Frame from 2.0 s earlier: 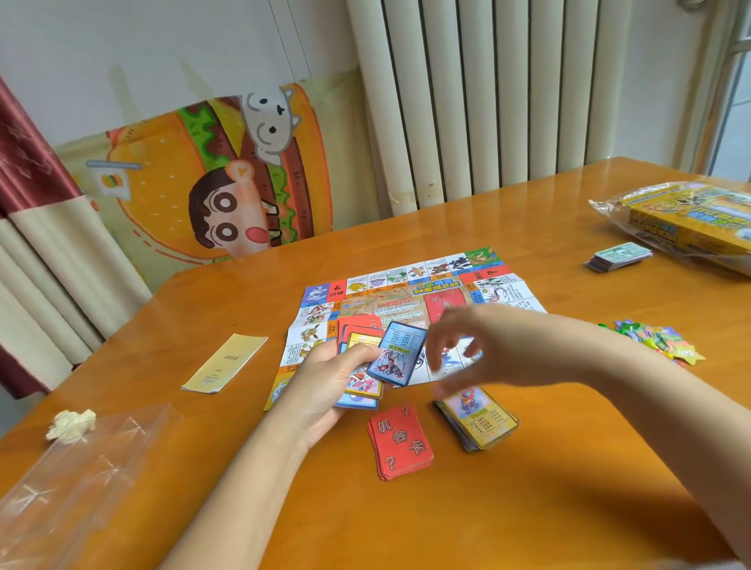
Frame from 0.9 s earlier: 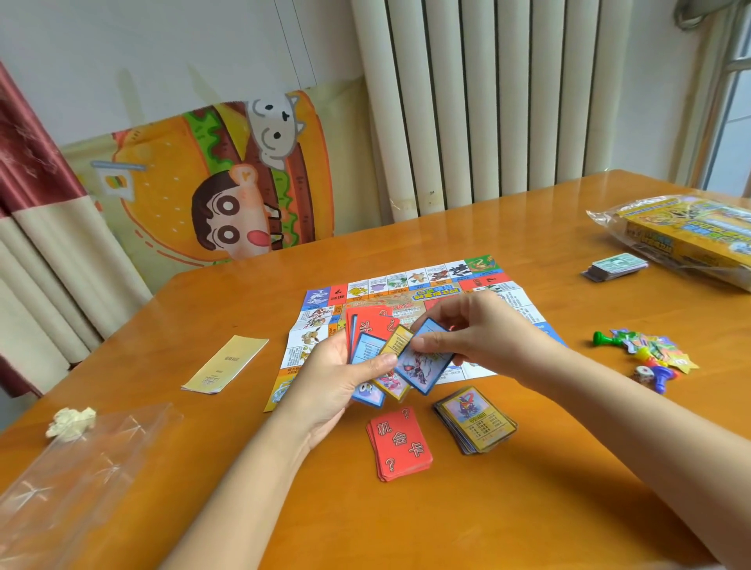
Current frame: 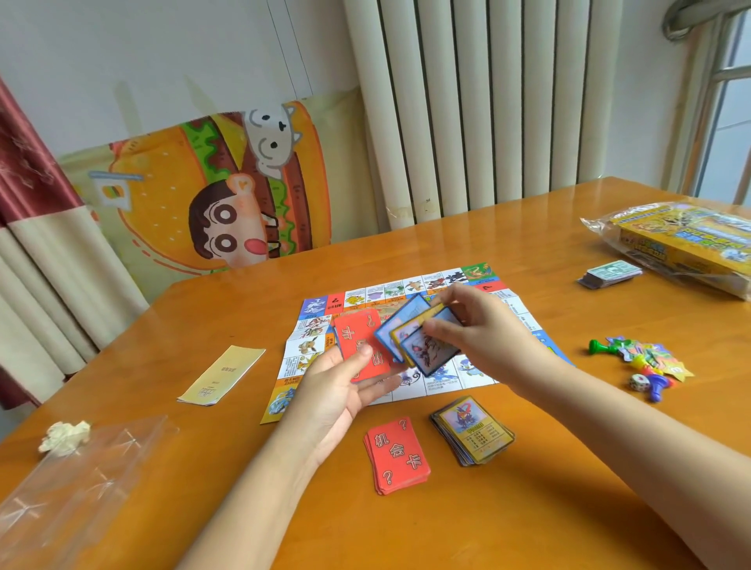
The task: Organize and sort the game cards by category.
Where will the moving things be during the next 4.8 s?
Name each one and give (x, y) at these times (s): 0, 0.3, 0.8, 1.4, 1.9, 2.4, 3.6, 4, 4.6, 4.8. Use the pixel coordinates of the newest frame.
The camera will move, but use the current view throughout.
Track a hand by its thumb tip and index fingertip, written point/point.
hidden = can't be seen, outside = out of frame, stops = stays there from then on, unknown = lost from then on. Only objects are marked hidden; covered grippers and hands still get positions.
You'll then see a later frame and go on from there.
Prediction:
mixed stack of game cards: (361, 343) (382, 356) (374, 350) (366, 353) (367, 354) (366, 352) (381, 363) (380, 371) (366, 337) (355, 334)
bunch of blue and yellow character cards: (420, 334) (418, 317) (406, 347) (411, 347) (455, 365) (463, 410) (473, 431) stops
red chance card: hidden hidden hidden hidden hidden hidden (405, 392) (404, 386) (395, 321) (393, 332)
blue card with orange creature: hidden hidden hidden hidden hidden hidden (378, 360) (381, 363) (365, 319) (354, 315)
left hand: (374, 346)/(384, 333) (392, 357)/(408, 350) (386, 354)/(402, 345) (380, 340)/(394, 341) (379, 345)/(390, 346) (376, 342)/(391, 346) (404, 379)/(405, 357) (404, 368)/(406, 374) (376, 344)/(377, 333) (364, 335)/(367, 320)
right hand: (422, 322)/(431, 318) (426, 319)/(402, 262) (413, 347)/(407, 345) (410, 345)/(379, 324) (443, 338)/(430, 341) (427, 410)/(432, 364) (391, 370)/(348, 327) (400, 390)/(384, 353) (393, 311)/(388, 332) (392, 323)/(390, 338)

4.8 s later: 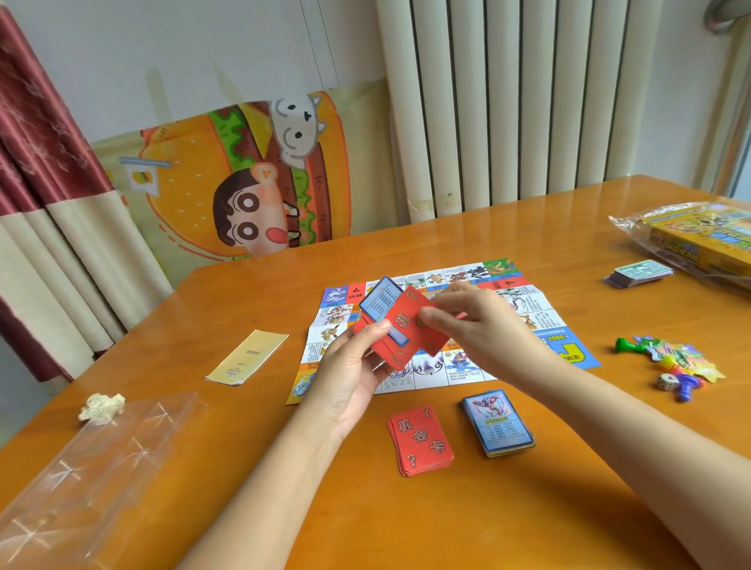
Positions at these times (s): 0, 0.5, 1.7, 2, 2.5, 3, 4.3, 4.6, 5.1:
mixed stack of game cards: (383, 322) (360, 324) (362, 328) (361, 328) (360, 327) (364, 332) (384, 337) (384, 338) (391, 344)
red chance card: (420, 321) (422, 409) (422, 432) (418, 435) (417, 438) (419, 432) stops
blue card with orange creature: (381, 303) (357, 310) (362, 315) (361, 314) (362, 314) (372, 319) (503, 407) (499, 422) (492, 416)
left hand: (391, 322)/(394, 309) (358, 317)/(364, 310) (360, 322)/(366, 316) (359, 322)/(365, 317) (360, 323)/(365, 318) (370, 326)/(372, 319) (395, 331)/(388, 314) (396, 332)/(387, 316) (402, 338)/(396, 325)
right hand: (420, 312)/(417, 326) (412, 388)/(402, 387) (430, 466)/(377, 397) (428, 463)/(364, 414) (417, 467)/(378, 445) (403, 323)/(423, 332) (492, 403)/(489, 393) (488, 421)/(492, 390) (507, 456)/(453, 422)

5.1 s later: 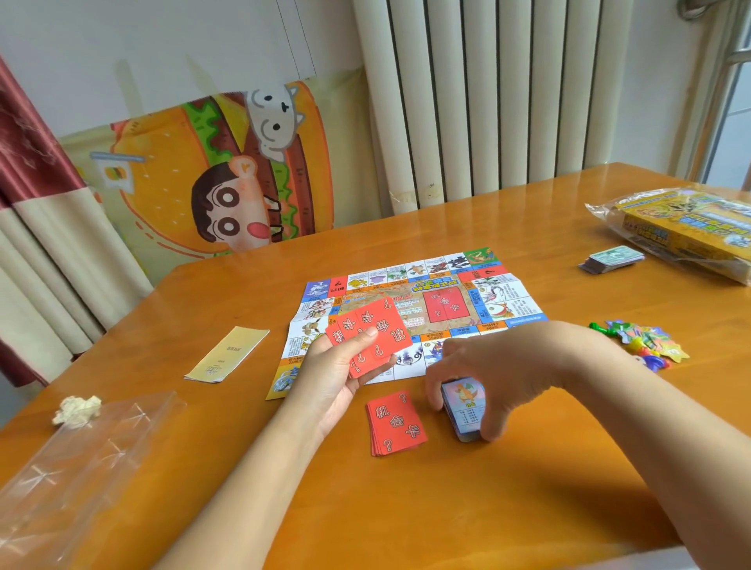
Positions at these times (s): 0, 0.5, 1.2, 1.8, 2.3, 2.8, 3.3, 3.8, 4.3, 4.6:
mixed stack of game cards: (368, 336) (369, 344) (356, 332) (359, 334) (344, 331) (309, 330) (326, 336) (370, 355) (371, 350) (378, 351)
pair of red chance cards: (379, 328) (392, 331) (397, 310) (415, 295) (395, 320) (392, 382) (394, 422) stops
blue card with yellow bird: hidden hidden (354, 315) (372, 314) (359, 296) (318, 304) (342, 312) (447, 346) (470, 400) (472, 402)
left hand: (379, 330)/(373, 317) (392, 334)/(388, 319) (379, 337)/(376, 309) (375, 335)/(376, 308) (373, 327)/(366, 305) (330, 317)/(327, 304) (349, 331)/(342, 315) (394, 332)/(397, 340) (369, 334)/(401, 332) (381, 336)/(397, 328)
right hand: (481, 442)/(430, 411) (389, 339)/(419, 344) (408, 317)/(411, 319) (424, 298)/(414, 301) (402, 320)/(409, 317) (384, 352)/(372, 349) (376, 351)/(387, 358) (425, 329)/(417, 330) (442, 394)/(449, 378) (403, 344)/(433, 341)

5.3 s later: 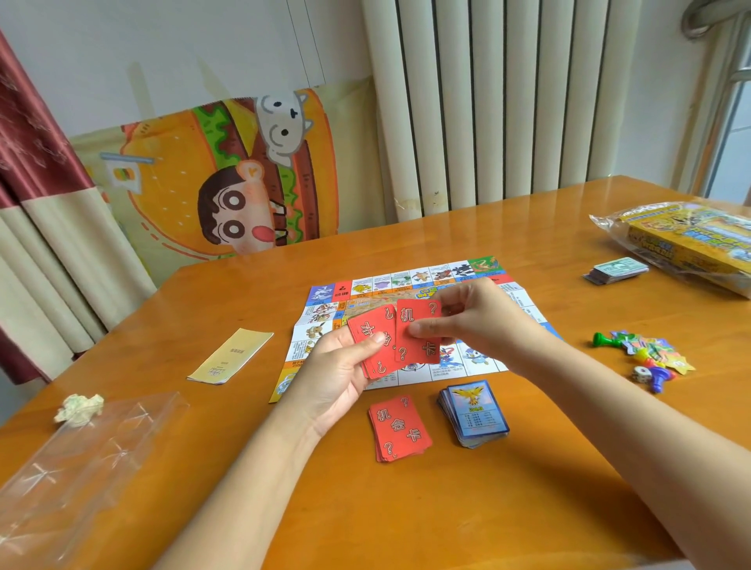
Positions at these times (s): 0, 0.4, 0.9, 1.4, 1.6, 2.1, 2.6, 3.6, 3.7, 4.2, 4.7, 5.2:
mixed stack of game cards: (375, 341) (366, 347) (382, 353) (376, 336) (375, 335) (367, 334) (338, 347) (344, 391) (343, 390) (340, 385) (347, 364) (364, 358)
small bunch of red chance cards: (417, 331) (426, 308) (420, 351) (435, 348) (436, 348) (421, 339) (420, 358) (404, 419) (402, 421) (396, 427) (398, 434) (400, 434)
pair of yellow character cards: hidden hidden hidden hidden hidden (367, 332) (337, 347) (342, 393) (341, 392) (339, 387) (346, 367) (364, 360)
left hand: (385, 336)/(395, 315) (370, 341)/(389, 329) (410, 355)/(409, 344) (385, 341)/(391, 325) (389, 344)/(388, 323) (387, 343)/(391, 324) (336, 337)/(352, 337) (348, 385)/(356, 396) (347, 384)/(355, 396) (340, 383)/(356, 397) (345, 359)/(357, 356) (359, 350)/(370, 347)
right hand: (407, 327)/(410, 323) (416, 306)/(425, 313) (412, 349)/(414, 323) (437, 350)/(416, 312) (435, 350)/(412, 313) (436, 331)/(413, 299) (424, 360)/(418, 354) (398, 460)/(375, 377) (408, 475)/(374, 385) (391, 455)/(354, 408) (394, 464)/(354, 433) (397, 464)/(364, 438)

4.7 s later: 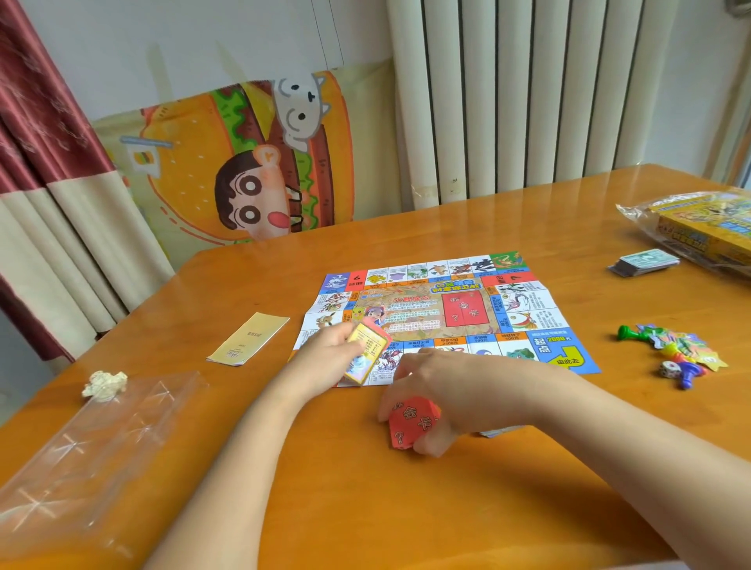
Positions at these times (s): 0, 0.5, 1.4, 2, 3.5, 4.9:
mixed stack of game cards: (364, 350) (380, 345) (401, 310) (373, 303) (386, 327) (381, 328)
pile of character cards: (495, 430) (495, 430) (495, 430) (495, 430) (496, 405) (500, 410)
pair of yellow character cards: (363, 353) (380, 346) (420, 306) (425, 304) (491, 400) (498, 401)
red chance card: hidden hidden hidden (371, 300) (386, 324) (415, 303)
left hand: (362, 345)/(373, 342) (375, 336)/(386, 334) (398, 315)/(412, 302) (393, 315)/(393, 302) (378, 309)/(412, 318) (399, 306)/(409, 305)
right hand: (411, 450)/(371, 418) (414, 450)/(381, 423) (429, 302)/(441, 318) (450, 284)/(451, 290) (513, 447)/(448, 406) (416, 313)/(438, 316)

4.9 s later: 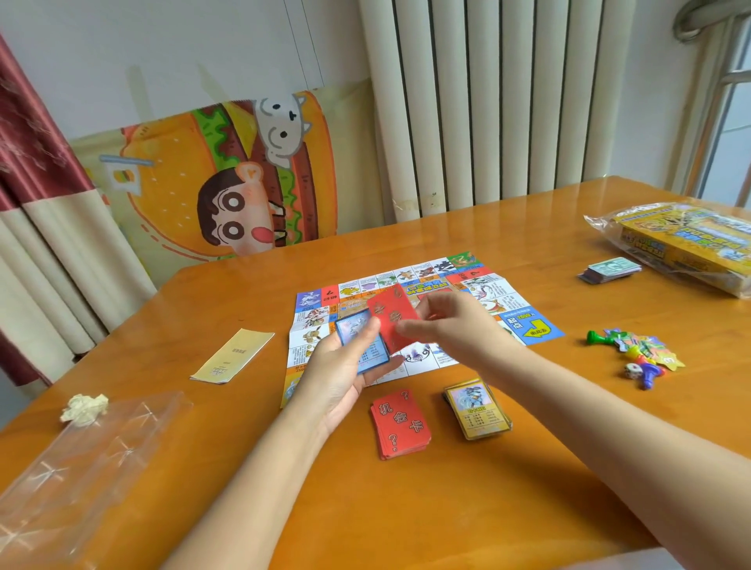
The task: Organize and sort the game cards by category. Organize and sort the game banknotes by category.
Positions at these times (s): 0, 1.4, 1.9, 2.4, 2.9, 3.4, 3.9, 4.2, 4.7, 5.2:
mixed stack of game cards: (363, 341) (329, 395) (331, 380) (422, 351) (479, 405) hidden hidden hidden hidden hidden
pile of red chance cards: (400, 423) (397, 428) (397, 430) (399, 425) (399, 425) (400, 426) (389, 456) (380, 460) (375, 457) (367, 470)
pile of character cards: (476, 410) (476, 410) (476, 410) (476, 410) (476, 410) (473, 414) (476, 445) (473, 441) (471, 431) (462, 442)
red chance card: (394, 316) (397, 427) (397, 429) (400, 423) (400, 423) (400, 425) (389, 455) (380, 458) (375, 456) (367, 468)
left hand: (379, 319)/(389, 318) (348, 387)/(352, 412) (333, 373)/(358, 384) (417, 358)/(393, 364) (416, 458)/(407, 376) (414, 458)/(425, 386) (398, 494)/(428, 453) (393, 507)/(423, 467) (397, 513)/(428, 465) (476, 333)/(463, 305)
right hand: (395, 326)/(417, 328) (404, 459)/(360, 419) (393, 465)/(360, 438) (418, 329)/(407, 329) (452, 373)/(447, 371) (482, 443)/(433, 418) (471, 473)/(435, 437) (473, 470)/(436, 436) (466, 471)/(437, 429) (622, 272)/(590, 236)

